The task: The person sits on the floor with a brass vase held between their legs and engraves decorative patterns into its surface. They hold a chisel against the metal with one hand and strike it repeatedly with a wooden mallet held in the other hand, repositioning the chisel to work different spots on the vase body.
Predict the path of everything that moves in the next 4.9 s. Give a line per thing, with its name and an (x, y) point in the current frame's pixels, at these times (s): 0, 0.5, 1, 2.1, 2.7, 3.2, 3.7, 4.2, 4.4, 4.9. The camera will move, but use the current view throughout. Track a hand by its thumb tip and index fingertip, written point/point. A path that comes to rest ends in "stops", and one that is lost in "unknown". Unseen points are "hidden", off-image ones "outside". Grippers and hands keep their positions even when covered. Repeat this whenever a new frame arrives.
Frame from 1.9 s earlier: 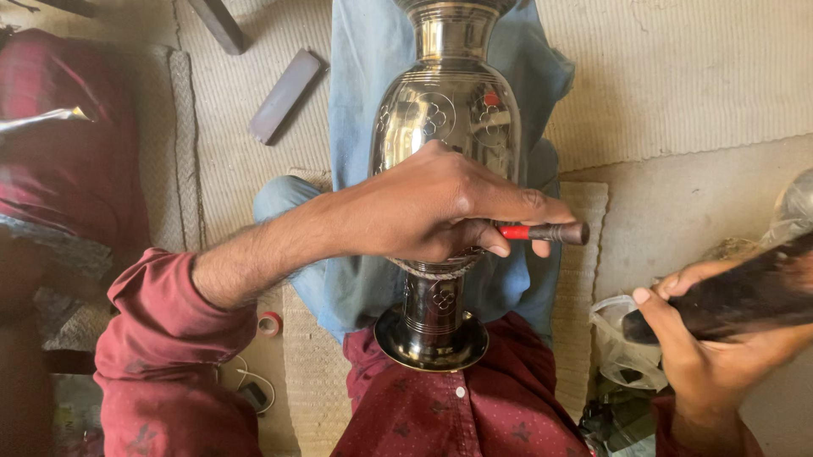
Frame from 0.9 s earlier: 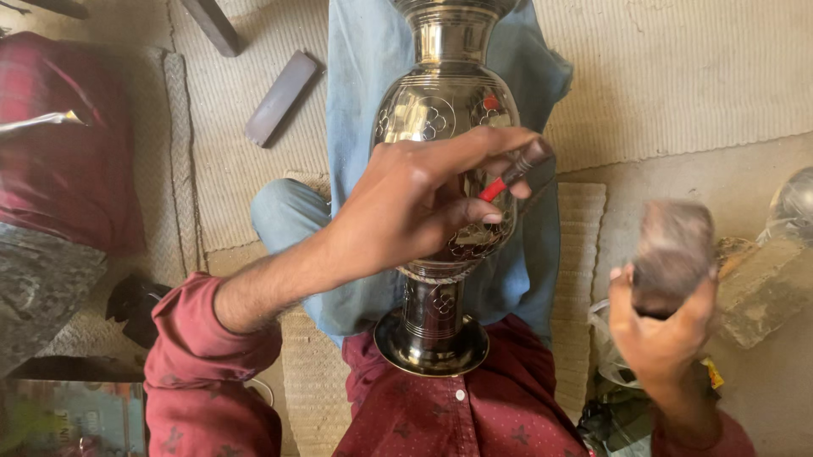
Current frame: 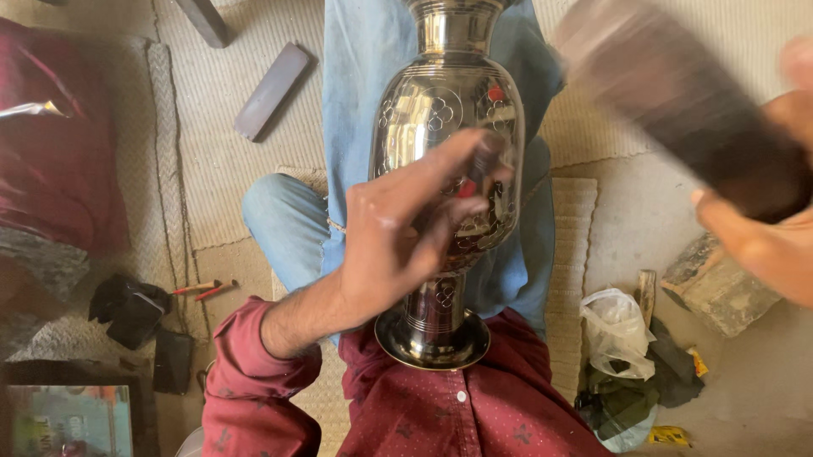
chisel with red band: (475, 174) (455, 174) (423, 188) (479, 188) (499, 197) (525, 224) (537, 265) (525, 291) (576, 240) (540, 259)
dark wooden mallet: (686, 112) (606, 101) (556, 88) (641, 140) (657, 152) (748, 230) (636, 284) (614, 307) (665, 369) (666, 317)
left hand: (477, 194)/(487, 129) (458, 199)/(448, 142) (448, 208)/(412, 176) (480, 202)/(480, 138) (495, 218)/(512, 164) (497, 239)/(548, 208) (497, 270)/(589, 264) (501, 277)/(567, 326) (541, 242)/(616, 243) (514, 263)/(585, 271)
right hand: (699, 199)/(715, 133) (717, 184)/(678, 75) (678, 180)/(644, 81) (711, 199)/(697, 117) (720, 228)/(717, 178) (670, 261)/(686, 269) (611, 280)/(690, 284) (571, 280)/(606, 287) (559, 297)/(631, 304) (571, 291)/(676, 299)

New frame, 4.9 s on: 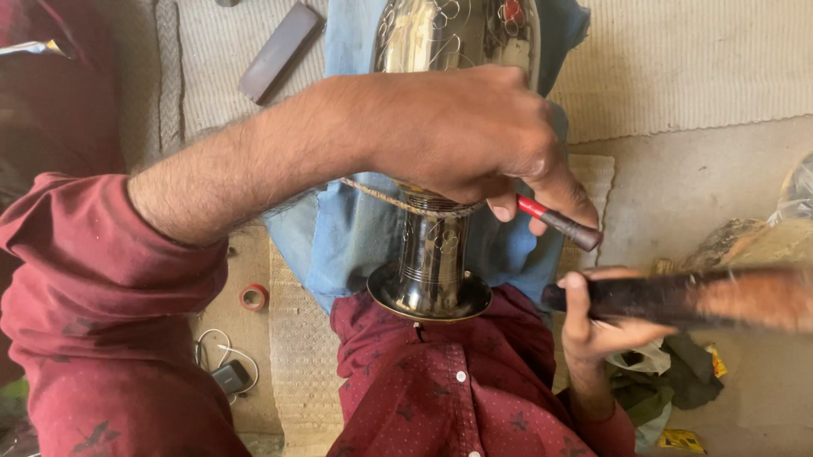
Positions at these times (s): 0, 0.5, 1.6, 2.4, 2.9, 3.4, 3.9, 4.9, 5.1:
chisel with red band: (550, 218) (545, 228) (423, 135) (499, 135) (534, 176) (535, 232) (553, 205) (473, 127) (448, 141)
dark wooden mallet: (686, 300) (670, 322) (759, 74) (694, 112) (770, 191) (610, 266) (675, 258) (662, 183) (643, 130)
left hand: (522, 223)/(600, 230) (512, 230)/(596, 243) (447, 156)/(411, 106) (483, 159)/(500, 100) (500, 189)/(561, 153) (501, 224)/(590, 235) (509, 218)/(602, 205) (477, 152)/(478, 82) (465, 157)/(446, 109)
right hand: (582, 272)/(698, 280) (611, 259)/(659, 265) (680, 176)/(730, 74) (720, 207)/(728, 141) (688, 235)/(719, 222) (612, 254)/(657, 260) (601, 246)/(719, 250) (637, 219)/(714, 191) (703, 194)/(747, 156)

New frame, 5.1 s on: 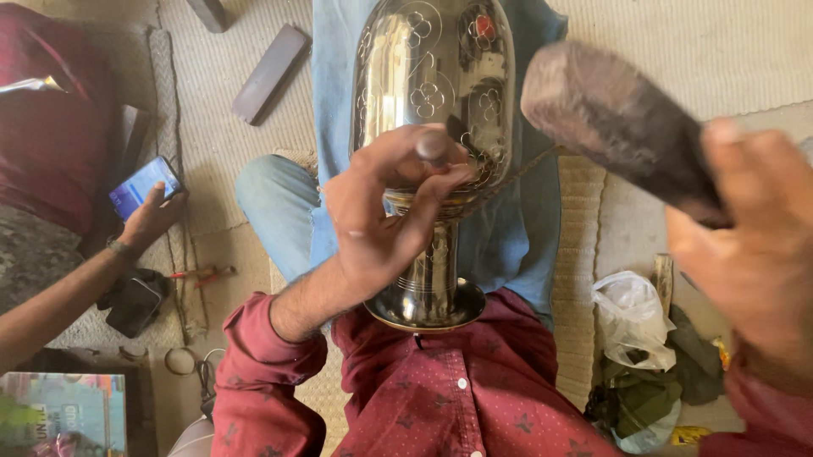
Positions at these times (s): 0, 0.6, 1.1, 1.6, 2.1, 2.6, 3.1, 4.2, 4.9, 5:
chisel with red band: (434, 152) (450, 166) (374, 126) (409, 123) (418, 139) (461, 122) (545, 174) (488, 123) (426, 143) (416, 142)
dark wooden mallet: (629, 129) (624, 128) (694, 130) (620, 30) (499, 44) (577, 89) (643, 178) (660, 103) (553, 85) (546, 54)
left hand: (452, 166)/(430, 122) (453, 178)/(446, 147) (408, 147)/(364, 106) (438, 149)/(382, 89) (444, 159)/(406, 108) (469, 151)/(453, 62) (513, 205)/(596, 151) (474, 154)/(511, 64) (441, 158)/(415, 108) (433, 167)/(404, 110)
right hand: (693, 189)/(731, 150) (718, 198)/(695, 135) (541, 213)/(625, 153) (573, 156)/(609, 87) (657, 80)/(579, 39) (678, 127)/(635, 22) (595, 235)/(641, 188) (661, 181)/(690, 131) (696, 84)/(595, 25) (719, 68)/(590, 39)

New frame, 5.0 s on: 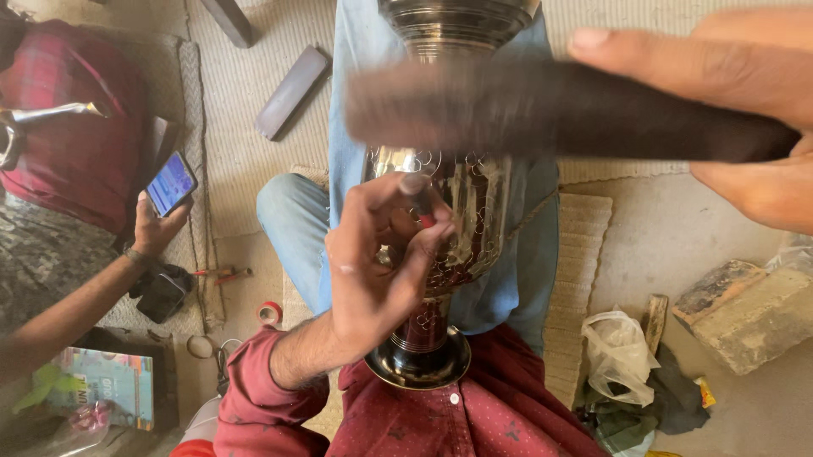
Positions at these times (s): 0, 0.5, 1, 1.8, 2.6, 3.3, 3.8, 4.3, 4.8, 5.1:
chisel with red band: (420, 206) (361, 223) (367, 227) (521, 248) (507, 301) (511, 233) (470, 205) (426, 196) (515, 225) (536, 252)
dark wooden mallet: (559, 112) (378, 133) (441, 160) (644, 294) (610, 376) (762, 284) (609, 193) (601, 136) (733, 197) (769, 328)
left hand: (435, 226)/(411, 180) (399, 244)/(340, 215) (404, 239)/(339, 221) (500, 267)/(566, 241) (479, 299)/(547, 327) (486, 251)/(556, 203) (465, 220)/(495, 160) (443, 223)/(420, 172) (504, 258)/(552, 196) (505, 273)/(581, 239)
right hand: (725, 152)/(603, 104) (691, 180)/(503, 116) (728, 175)/(514, 137) (526, 308)/(563, 298) (577, 348)/(622, 370) (633, 315)/(750, 294) (658, 266)/(678, 156) (725, 217)/(656, 117) (653, 272)/(730, 225) (666, 331)/(810, 337)

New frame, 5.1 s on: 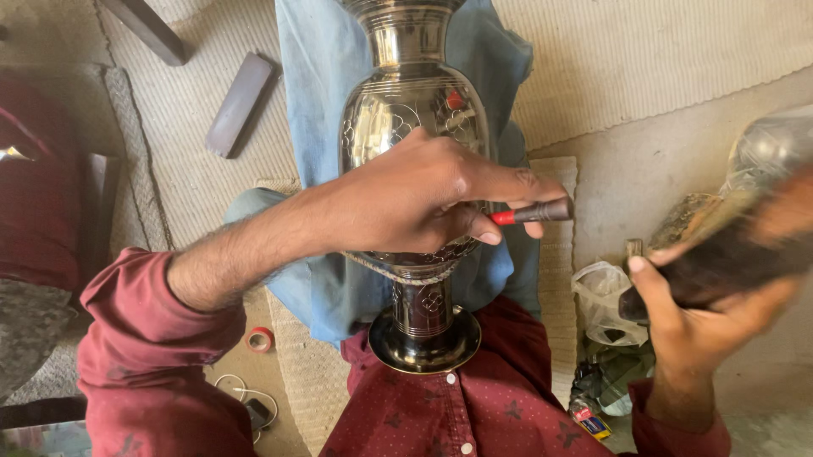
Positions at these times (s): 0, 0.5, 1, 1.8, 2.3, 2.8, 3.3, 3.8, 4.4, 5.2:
chisel with red band: (523, 215) (526, 239) (522, 261) (514, 237) (467, 181) (421, 180) (408, 184) (502, 196) (521, 210) (519, 245)
dark wooden mallet: (737, 248) (715, 275) (707, 334) (615, 253) (614, 138) (604, 46) (570, 73) (736, 251) (741, 203) (734, 260)
left hand: (497, 241)/(564, 192) (496, 259)/(572, 229) (492, 274)/(579, 265) (477, 253)/(559, 223) (456, 201)/(475, 134) (430, 205)/(414, 149) (443, 204)/(404, 153) (491, 225)/(533, 151) (506, 241)/(562, 177) (486, 261)/(564, 232)
right hand: (648, 271)/(773, 247) (610, 277)/(684, 253) (606, 285)/(639, 290) (613, 268)/(710, 247) (661, 208)/(669, 134) (688, 142)/(598, 41) (690, 144)/(610, 36) (713, 232)/(727, 233) (653, 247)/(756, 187) (638, 257)/(705, 238)

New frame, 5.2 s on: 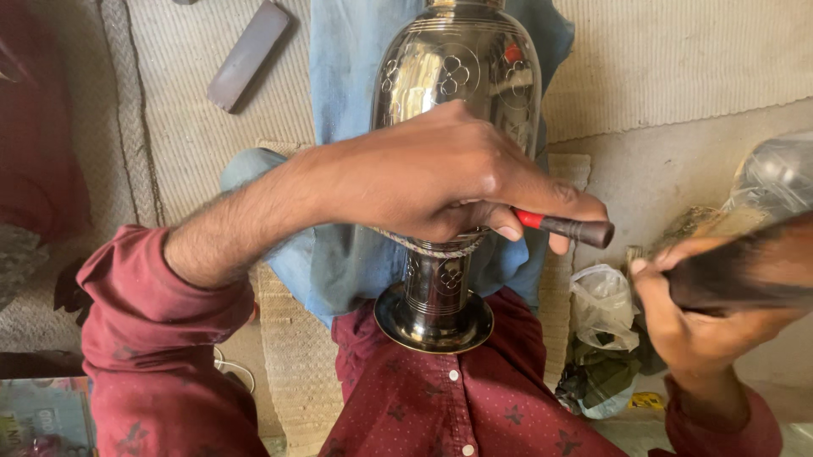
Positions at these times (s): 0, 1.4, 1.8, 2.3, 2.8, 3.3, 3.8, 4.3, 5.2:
chisel with red band: (551, 225) (417, 167) (396, 173) (450, 146) (523, 164) (549, 196) (555, 231) (550, 209) (416, 186)
dark wooden mallet: (747, 269) (699, 56) (470, 62) (611, 72) outside (722, 175) (765, 278) (695, 188) hidden
left hand: (511, 240)/(605, 213) (439, 182)/(411, 133) (434, 188)/(390, 151) (466, 171)/(440, 113) (516, 191)/(547, 119) (530, 230)/(584, 176) (526, 245)/(606, 212) (524, 220)/(578, 182) (439, 186)/(430, 172)
right hand: (646, 260)/(724, 244) (715, 131)/(748, 123) (648, 126)/(671, 106) (701, 144)/(736, 119) (720, 186)/(762, 157) (682, 236)/(728, 218) (683, 250)/(716, 251) (690, 241)/(714, 253) (708, 118)/(723, 121)

